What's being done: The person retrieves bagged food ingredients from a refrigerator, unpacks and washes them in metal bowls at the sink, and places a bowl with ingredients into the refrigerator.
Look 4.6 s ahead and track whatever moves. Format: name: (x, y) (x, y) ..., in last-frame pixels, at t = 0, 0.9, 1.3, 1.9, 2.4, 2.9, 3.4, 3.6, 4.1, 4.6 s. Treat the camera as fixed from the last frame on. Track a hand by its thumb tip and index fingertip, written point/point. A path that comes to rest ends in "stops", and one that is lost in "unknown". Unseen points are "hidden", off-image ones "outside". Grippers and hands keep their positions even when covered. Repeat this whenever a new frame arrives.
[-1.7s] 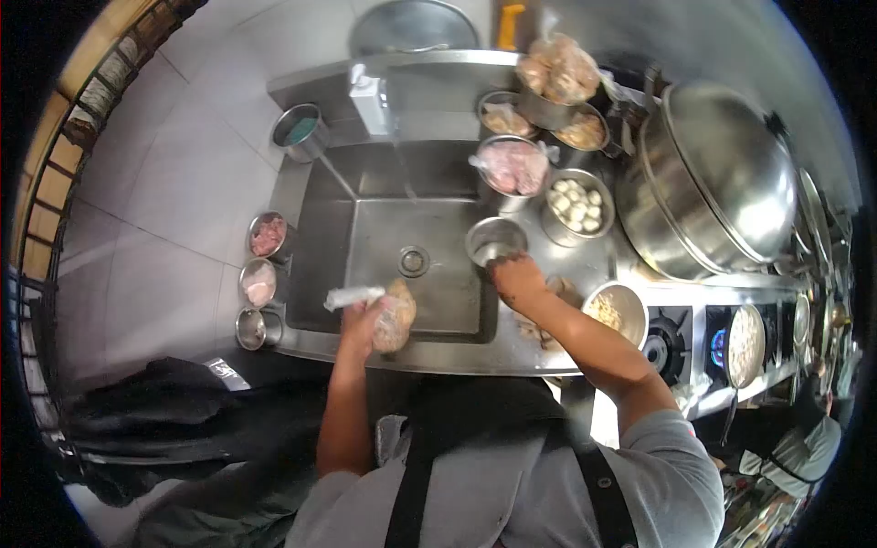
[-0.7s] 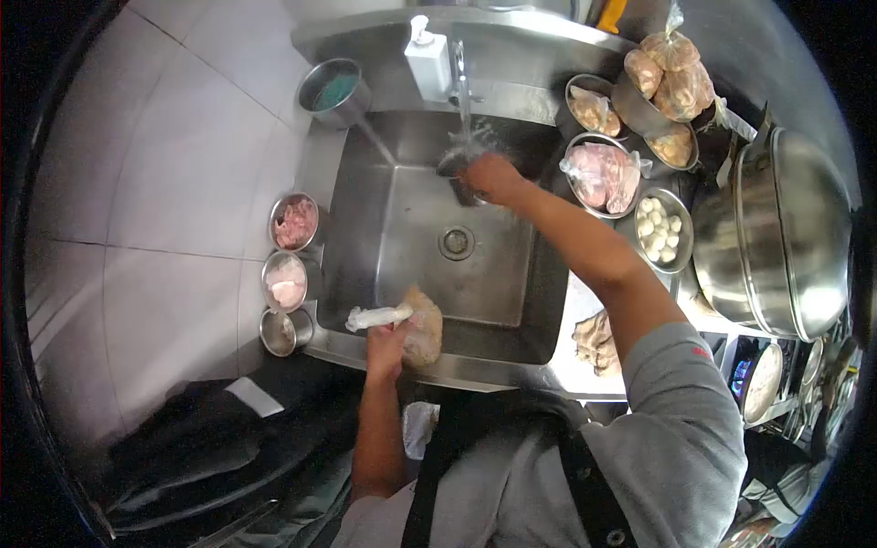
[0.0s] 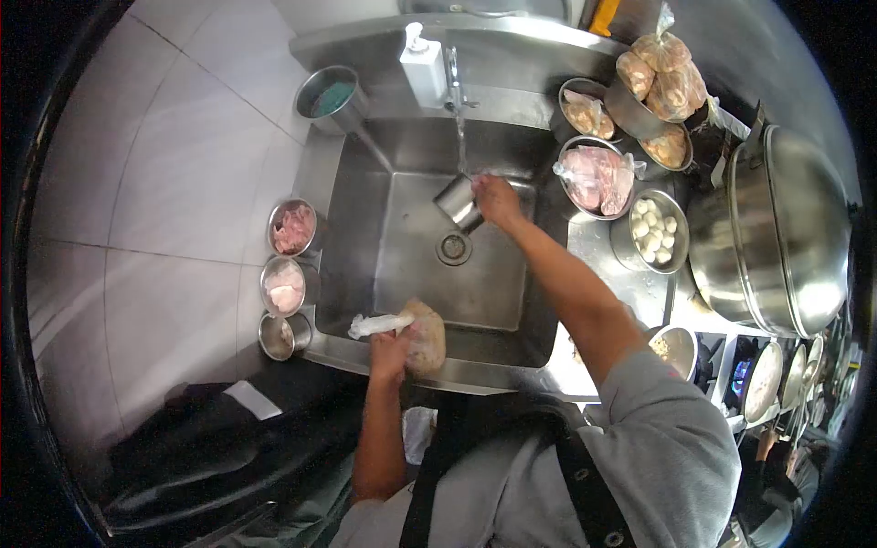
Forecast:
small cylindrical steel container: (460, 203) (615, 295) (620, 299) (620, 299) (564, 296) (595, 303) (675, 374) stops
clear plastic bag of beige food pieces: (418, 337) (529, 369) (592, 379) (557, 359) (461, 361) (470, 374) (610, 346) (646, 347) (687, 281) (653, 295)
left hand: (415, 321)/(410, 313) (524, 354)/(521, 337) (602, 343)/(602, 321) (546, 336)/(550, 320) (444, 338)/(447, 329) (450, 354)/(451, 340) (607, 328)/(603, 297) (651, 327)/(651, 295) (614, 303)/(612, 256) (647, 308)/(638, 251)
right hand: (476, 185)/(474, 186) (599, 326)/(600, 314) (615, 367)/(618, 346) (588, 332)/(586, 324) (593, 284)/(588, 280) (613, 286)/(603, 277) (656, 328)/(625, 305) (697, 348)/(654, 309) (698, 324)/(729, 276) (666, 322)/(678, 270)

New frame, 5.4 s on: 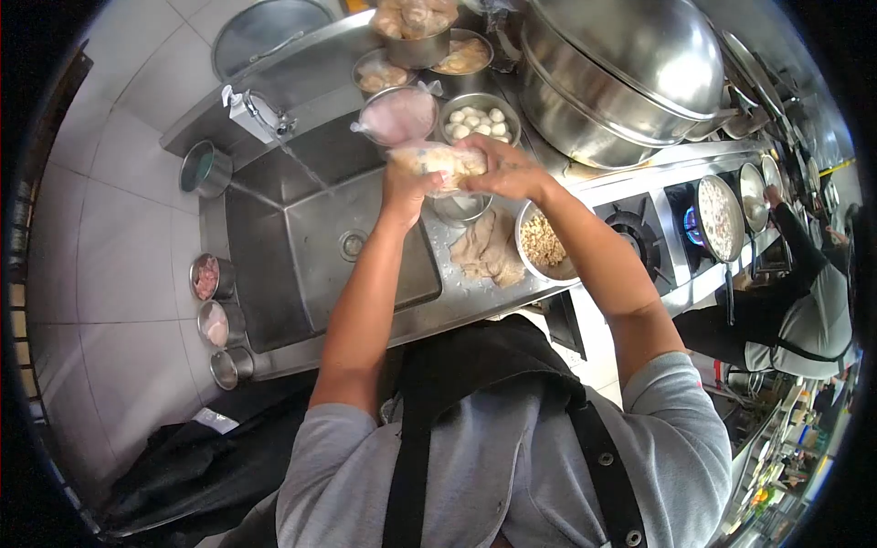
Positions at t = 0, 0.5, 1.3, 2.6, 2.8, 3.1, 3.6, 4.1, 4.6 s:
clear plastic bag of beige food pieces: (443, 164) (443, 169) (447, 159) (454, 175) (458, 177) (453, 183) (451, 184) (454, 183) (460, 177)
left hand: (445, 175)/(428, 140) (444, 165)/(424, 140) (458, 139)/(443, 142) (406, 133)/(420, 140) (417, 136)/(429, 142) (413, 161)/(414, 155) (414, 166)/(409, 158) (412, 172)/(411, 164) (411, 153)/(415, 152)
right hand: (467, 185)/(459, 147) (462, 187)/(460, 148) (449, 186)/(456, 150) (478, 190)/(473, 150) (489, 181)/(483, 156) (488, 169)/(488, 165) (482, 159)/(481, 156) (491, 151)/(492, 148) (506, 148)/(505, 148)

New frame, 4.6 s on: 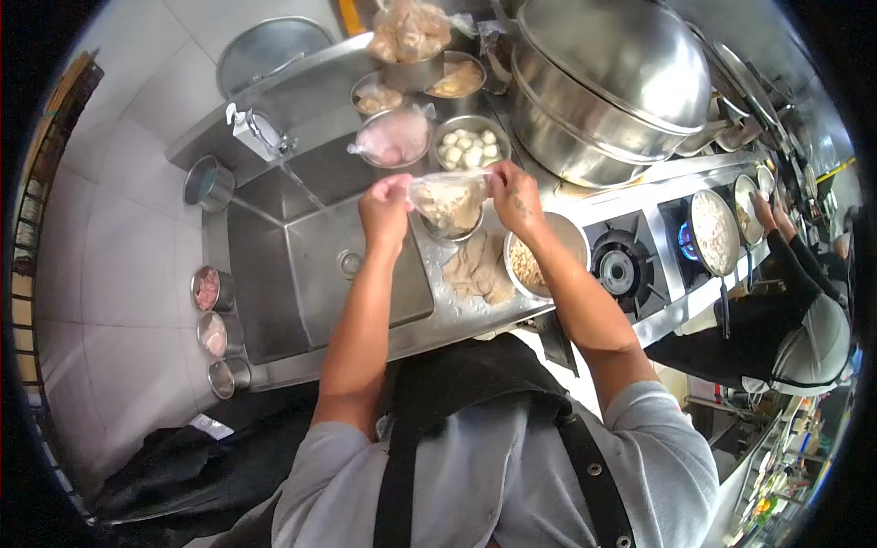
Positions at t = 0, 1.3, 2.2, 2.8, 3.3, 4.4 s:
clear plastic bag of beige food pieces: (449, 199) (430, 196) (429, 170) (418, 167) (430, 167) (416, 177)
left hand: (403, 175)/(407, 174) (409, 188)/(412, 190) (396, 170)/(407, 170) (409, 177)/(420, 179) (416, 178)/(420, 173) (429, 175)/(422, 164)
right hand: (493, 170)/(493, 169) (456, 184)/(462, 186) (461, 202)/(469, 192) (459, 188)/(469, 182) (459, 202)/(463, 191) (454, 185)/(458, 182)

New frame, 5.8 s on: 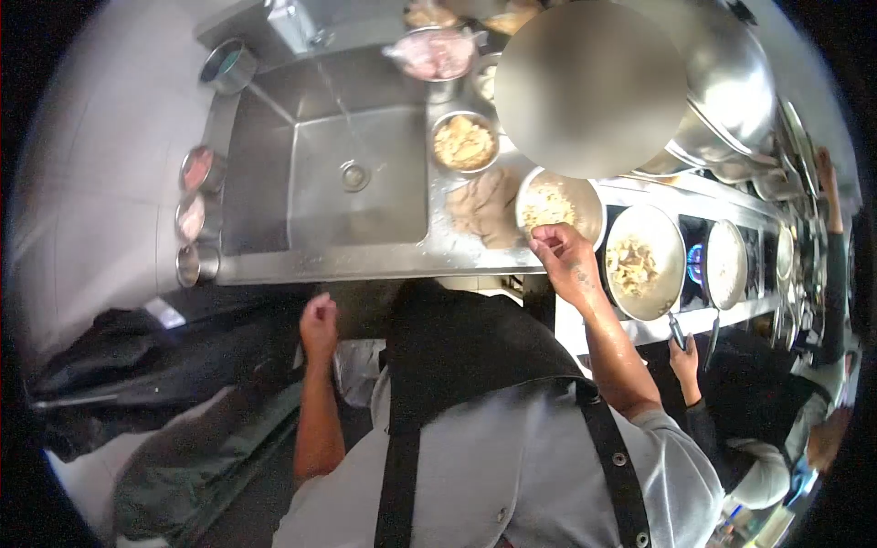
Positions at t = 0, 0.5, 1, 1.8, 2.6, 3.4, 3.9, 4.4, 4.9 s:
round steel mixing bowl: (560, 210) (560, 210) (566, 211) (496, 117) (479, 82) (465, 78) (467, 80) (469, 92) (472, 85)
left hand: (336, 308)/(331, 299) (464, 115)/(458, 107) (506, 150)/(493, 145) (445, 110)/(451, 102) (445, 91)/(435, 92) (441, 99)/(432, 97) (439, 99)/(433, 101) (436, 113)/(428, 121) (440, 110)/(430, 116)
right hand: (536, 239)/(537, 232) (476, 140)/(477, 137) (550, 181)/(553, 177) (461, 101)/(474, 79) (454, 117)/(456, 96) (439, 121)/(450, 112) (460, 139)/(462, 128) (452, 124)/(451, 116) (464, 144)/(464, 129)

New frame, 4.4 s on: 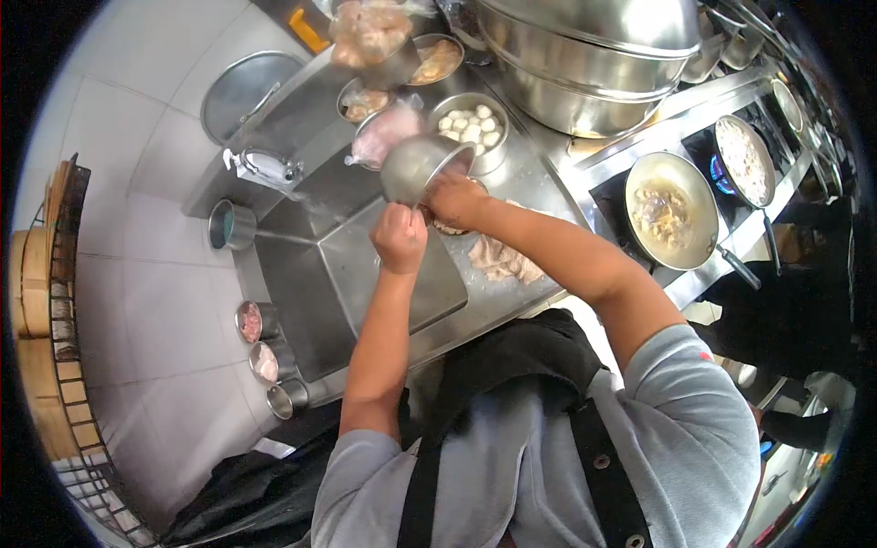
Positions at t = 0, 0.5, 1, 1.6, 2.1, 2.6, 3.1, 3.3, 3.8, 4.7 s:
small cylindrical steel container: (451, 223) (451, 223) (451, 223) (451, 223) (451, 223) (451, 223) (451, 223) (451, 223) (451, 223) (459, 206)
round steel mixing bowl: (426, 170) (426, 162) (410, 176) (328, 219) (323, 221) (330, 213) (332, 229) (319, 215) (350, 251) (553, 282)
left hand: (411, 205)/(408, 218) (412, 201)/(406, 213) (381, 210)/(379, 221) (318, 241)/(316, 241) (309, 243)/(306, 240) (297, 199)/(309, 206) (318, 249)/(319, 250) (306, 230)/(318, 232) (303, 250)/(310, 253) (452, 193)/(435, 177)
right hand: (432, 201)/(428, 193) (451, 212)/(445, 198) (466, 208)/(462, 195) (309, 196)/(309, 190) (300, 220)/(298, 213) (316, 201)/(318, 199) (351, 242)/(346, 240) (334, 226)/(331, 222) (353, 220)/(363, 234) (570, 305)/(574, 293)

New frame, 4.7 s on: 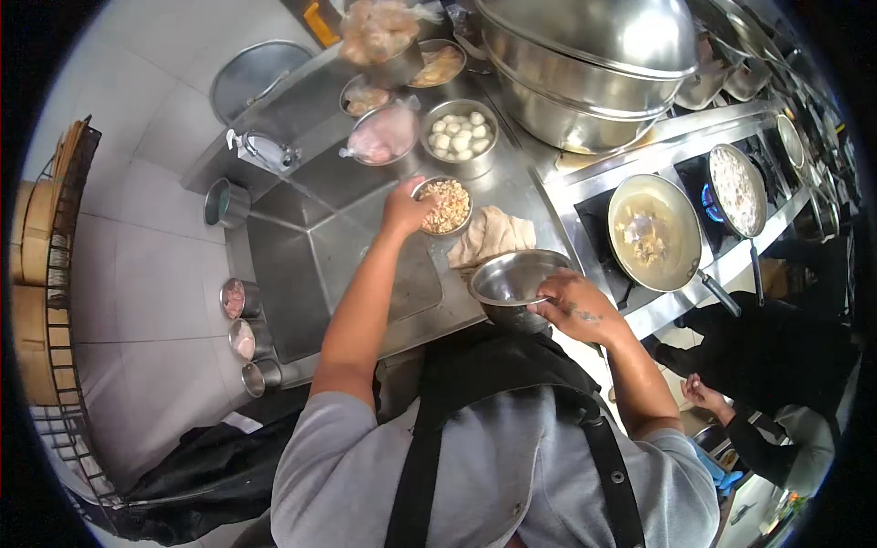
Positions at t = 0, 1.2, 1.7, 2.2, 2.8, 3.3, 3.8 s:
small cylindrical steel container: (443, 207) (414, 214) (347, 241) (398, 284) (487, 331) (577, 316) (624, 382)
round steel mixing bowl: (522, 286) (508, 239) (468, 218) (459, 213) stops
left hand: (437, 194)/(423, 177) (392, 217)/(397, 211) (329, 252)/(333, 241) (380, 302)/(380, 288) (473, 350)/(468, 334) (492, 340)/(516, 346) (577, 404)/(570, 401)
right hand: (534, 308)/(540, 298) (515, 281)/(520, 268) (477, 263)/(472, 249) (503, 263)/(502, 230) (530, 321)/(537, 322) (607, 309)/(611, 309) (650, 360)/(650, 359)

